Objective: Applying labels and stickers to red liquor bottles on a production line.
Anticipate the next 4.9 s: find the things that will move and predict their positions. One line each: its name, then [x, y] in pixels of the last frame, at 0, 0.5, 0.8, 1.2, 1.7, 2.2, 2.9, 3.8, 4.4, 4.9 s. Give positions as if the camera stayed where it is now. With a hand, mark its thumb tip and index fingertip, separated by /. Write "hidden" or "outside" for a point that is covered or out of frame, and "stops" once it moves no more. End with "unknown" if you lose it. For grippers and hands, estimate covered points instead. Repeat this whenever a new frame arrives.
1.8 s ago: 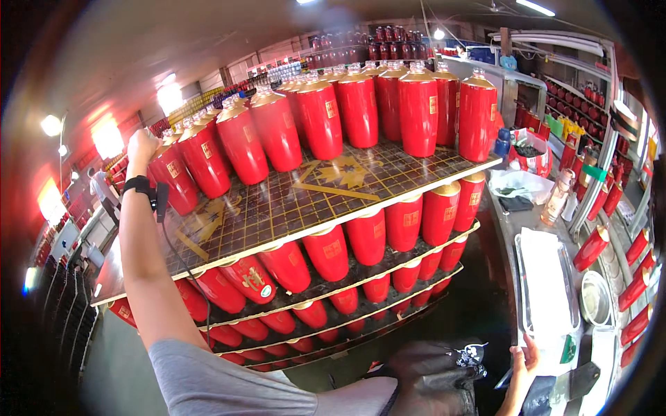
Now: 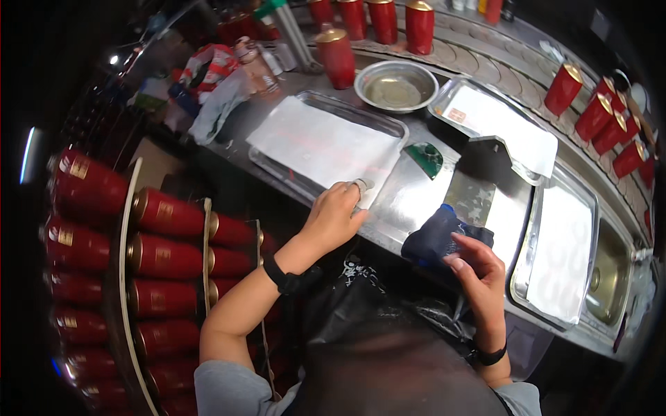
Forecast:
white cover sheet: [323, 146] [331, 147] [321, 146] [311, 129] [301, 123] [317, 74] [594, 328] [540, 329] stops
white cover sheet: [560, 253] [560, 253] [560, 253] [560, 253] [560, 253] [560, 253] [560, 253] [568, 251] [566, 243] [570, 232]
dark blue squeegee card: hidden hidden hidden [472, 299] [472, 294] [500, 325] [525, 357] hidden hidden [557, 304]
left hand: [364, 209]/[366, 188] [362, 203]/[363, 189] [332, 159]/[331, 159] [278, 115]/[275, 115] [300, 134]/[297, 130] [283, 72]/[287, 67] [459, 191]/[466, 159] [402, 173]/[405, 160] [387, 182]/[393, 168] [385, 183]/[390, 167]
right hand: [453, 259]/[454, 235] [479, 239]/[482, 216] [492, 248]/[498, 226] [482, 258]/[488, 236] [480, 251]/[486, 231] [463, 233]/[468, 213] [561, 345]/[561, 341] [534, 297]/[538, 293] [534, 291]/[538, 291] [575, 274]/[575, 275]

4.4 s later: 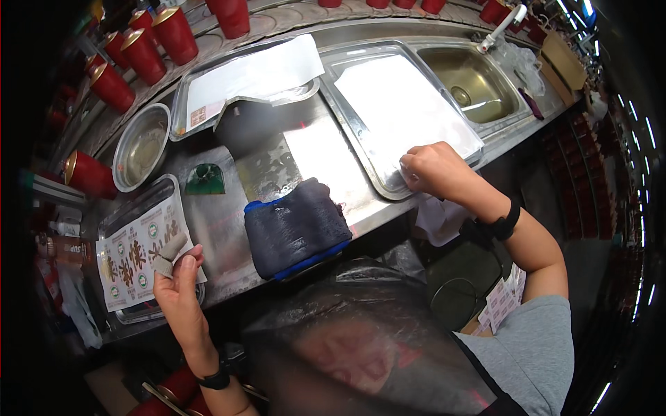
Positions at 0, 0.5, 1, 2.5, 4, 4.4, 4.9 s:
white cover sheet: [401, 109] [395, 96] [490, 54] [460, 195] stops
plain red bottle with gold shoulder: hidden hidden hidden [93, 90] [148, 58] [87, 204] [143, 207]
dark blue squeegee card: hidden [448, 160] [526, 113] [497, 186] [410, 170] [374, 196] [395, 229]
left hand: [186, 258]/[180, 238] [186, 259]/[178, 239] [182, 247]/[178, 231] [120, 246]/[114, 234] [169, 17]/[143, 23] [72, 168]/[92, 162] [106, 182]/[125, 172]
right hand: [414, 176]/[417, 171] [439, 121]/[441, 122] [553, 93]/[556, 88] [508, 173]/[505, 173] [414, 132]/[410, 144] [362, 144]/[359, 160] [374, 174]/[368, 192]

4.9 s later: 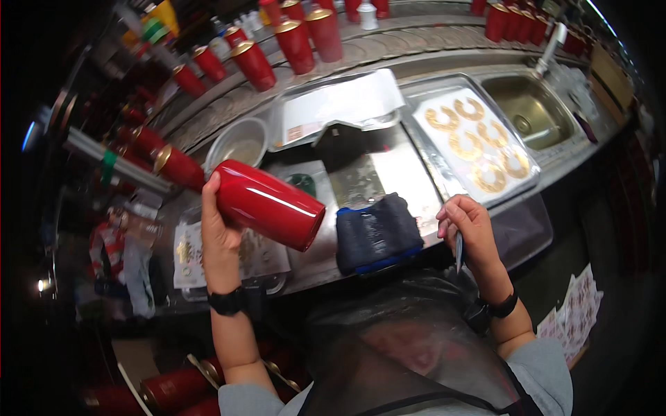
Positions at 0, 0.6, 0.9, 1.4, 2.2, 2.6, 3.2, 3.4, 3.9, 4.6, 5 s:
plain red bottle with gold shoulder: [265, 204] [303, 199] [331, 198] [315, 191] [282, 192] [291, 192] [293, 194] [295, 193] [287, 196] [292, 204] [292, 197]
decal sheet with small red squares: hidden [559, 342] [559, 342] [554, 342] [644, 281] [552, 114] [545, 110] [540, 114] [510, 102] stops
gold horseshoe-shaped decal: [441, 119] [441, 119] [441, 119] [441, 119] [441, 119] [441, 119] [441, 119] [441, 119] [441, 119] [441, 119] [430, 103]
dark blue squeegee card: [459, 251] [520, 286] [510, 335] [516, 338] [598, 298] [550, 163] [540, 149] [549, 150] [488, 149] [478, 118] [468, 102]
left hand: [214, 174]/[230, 168] [274, 195]/[263, 149] [278, 204]/[258, 159] [287, 184]/[254, 150] [263, 181]/[236, 154] [283, 198]/[251, 166] [297, 211]/[256, 174] [303, 212]/[260, 170] [309, 216]/[256, 182] [313, 229]/[273, 189] [316, 224]/[266, 178]
right hand: [450, 204]/[442, 218] [531, 273]/[532, 267] [523, 322]/[524, 326] [531, 325]/[543, 330] [624, 297]/[624, 296] [562, 129]/[560, 124] [528, 133]/[526, 122] [535, 146]/[526, 131] [461, 118]/[461, 114] [455, 110]/[449, 91] [446, 98]/[445, 88]

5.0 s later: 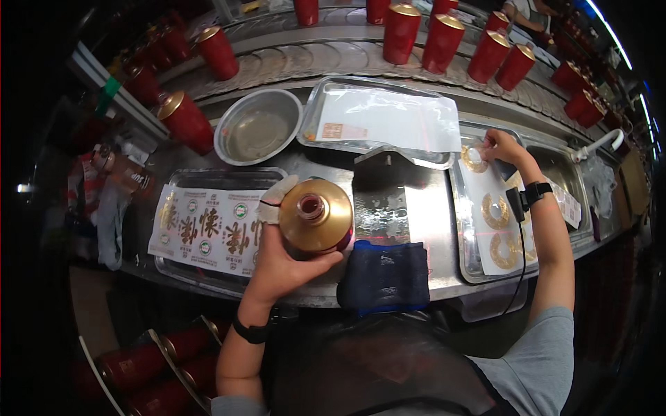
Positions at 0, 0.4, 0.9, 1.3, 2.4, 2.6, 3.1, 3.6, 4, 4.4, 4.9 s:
plain red bottle with gold shoulder: [316, 218] [317, 219] [314, 217] [314, 217] [314, 217] [309, 219] [303, 217] [297, 217] stops
gold horseshoe-shaped decal: [473, 158] [502, 143] [416, 245] [358, 291] [289, 213] [290, 212] [282, 211] [276, 210] [272, 211] [268, 210] [264, 210]
dark blue squeegee card: [505, 168] [502, 183] [453, 302] [405, 364] hidden hidden hidden hidden hidden hidden hidden
left hand: [337, 259]/[295, 187] [339, 255]/[299, 192] [306, 300]/[300, 273] [313, 292]/[342, 274] [269, 221]/[236, 177] [280, 229]/[261, 179] [273, 227]/[260, 183] [268, 224]/[256, 182] stops
right hand: [485, 156]/[489, 147] [495, 151]/[495, 150] [430, 249]/[422, 216] [372, 320]/[362, 281] [312, 222]/[333, 150] [316, 220]/[330, 152] [308, 215]/[319, 154] [303, 206]/[308, 149] [296, 215]/[307, 154] [295, 212]/[303, 153] [291, 211]/[298, 151]

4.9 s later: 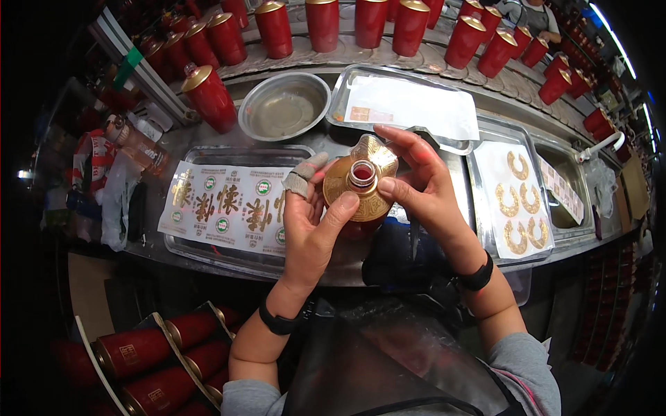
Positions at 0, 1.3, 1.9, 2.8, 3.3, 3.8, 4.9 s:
plain red bottle with gold shoulder: [359, 193] [365, 194] [354, 189] [346, 191] [350, 188] [340, 192] [341, 214]
gold horseshoe-shaped decal: [361, 181] [364, 182] [348, 176] [337, 176] [352, 176] [348, 185] [350, 210]
left hand: [352, 195]/[325, 155] [338, 183]/[326, 150] [343, 204]/[313, 149] [324, 217]/[314, 179] [381, 224]/[368, 209] [353, 216]/[329, 150] [335, 226]/[364, 165]
right hand: [379, 184]/[381, 127] [375, 193]/[383, 127] [362, 184]/[369, 122] [351, 181]/[355, 125] [375, 161]/[365, 124] [370, 178]/[369, 125] [392, 189]/[392, 158]

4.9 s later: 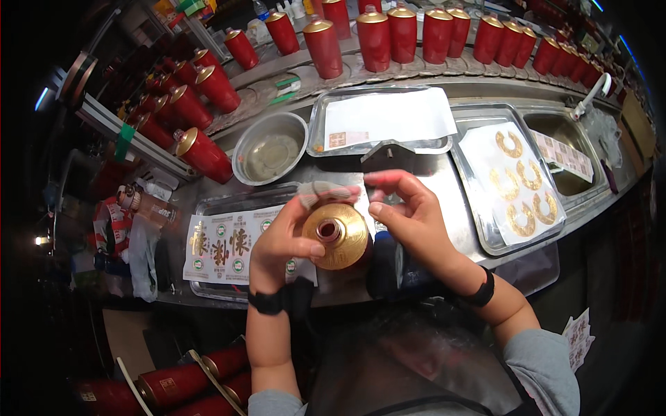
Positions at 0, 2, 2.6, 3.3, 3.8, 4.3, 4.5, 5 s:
gold horseshoe-shaped decal: [336, 235] [336, 239] [334, 239] [334, 240] [333, 240] [343, 230] [343, 227] [345, 221]
dark blue squeegee card: hidden [388, 292] [387, 291] [384, 242] [391, 212] [356, 272] [351, 276] [357, 247]
left hand: [322, 252]/[343, 191] [336, 257]/[336, 210] [334, 257]/[335, 210] [337, 254]/[337, 206] [339, 257]/[338, 207] [361, 262]/[327, 207] [362, 256]/[325, 207] [362, 262]/[330, 197]
right hand: [371, 207]/[367, 179] [347, 252]/[356, 217] [347, 248]/[357, 215] [373, 240]/[377, 218] [378, 213]/[391, 198] [359, 282]/[351, 277] [361, 272]/[354, 269] [359, 250]/[352, 246]

